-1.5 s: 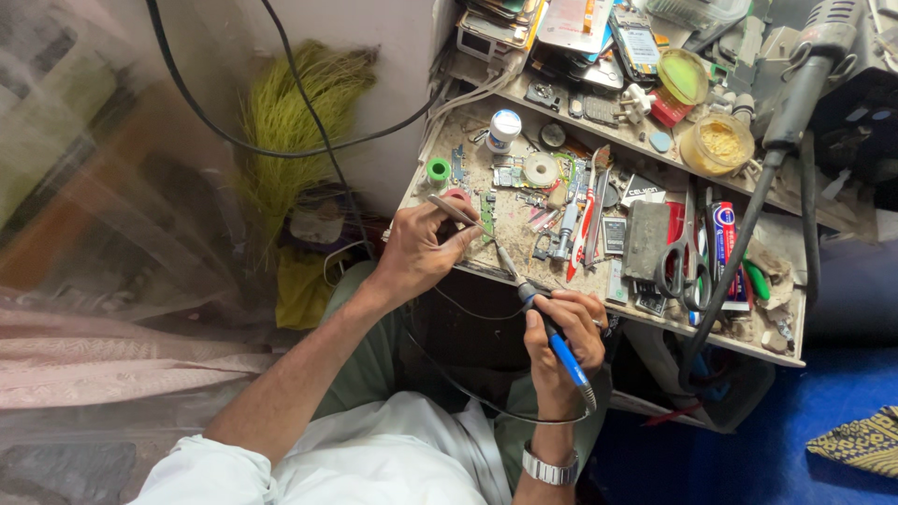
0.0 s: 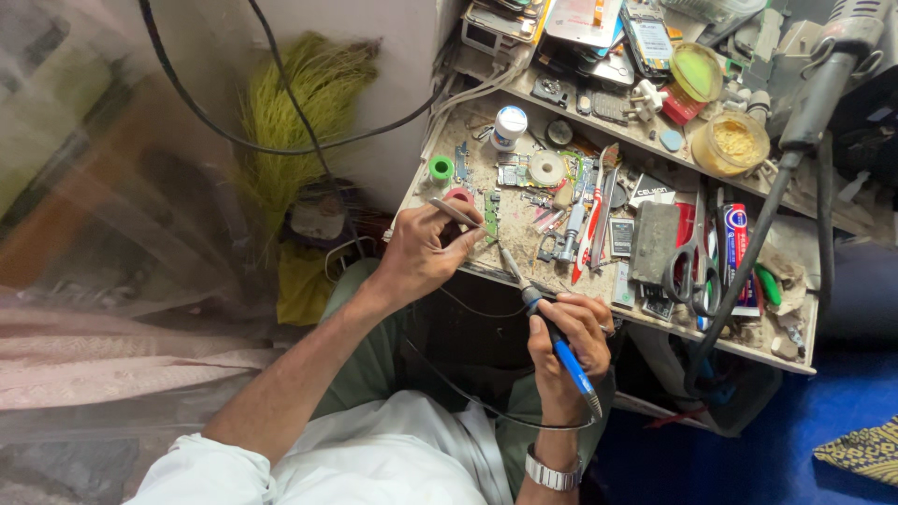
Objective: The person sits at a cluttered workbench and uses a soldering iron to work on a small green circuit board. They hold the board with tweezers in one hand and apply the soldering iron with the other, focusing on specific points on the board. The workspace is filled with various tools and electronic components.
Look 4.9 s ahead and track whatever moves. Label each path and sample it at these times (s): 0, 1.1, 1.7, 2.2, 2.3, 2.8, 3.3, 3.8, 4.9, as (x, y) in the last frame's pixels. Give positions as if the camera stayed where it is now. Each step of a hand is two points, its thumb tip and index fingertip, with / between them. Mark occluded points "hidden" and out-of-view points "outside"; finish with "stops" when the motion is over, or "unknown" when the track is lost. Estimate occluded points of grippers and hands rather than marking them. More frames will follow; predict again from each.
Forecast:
blue soldering iron: (551, 328) (552, 328) (552, 325) (552, 326) (552, 326) (555, 327) (563, 322) (572, 315) (589, 324)
right hand: (535, 318)/(541, 306) (536, 318)/(543, 303) (537, 315)/(544, 300) (536, 313)/(545, 299) (537, 313)/(545, 299) (540, 315)/(546, 299) (553, 311)/(560, 294) (559, 305)/(570, 286) (578, 309)/(585, 296)

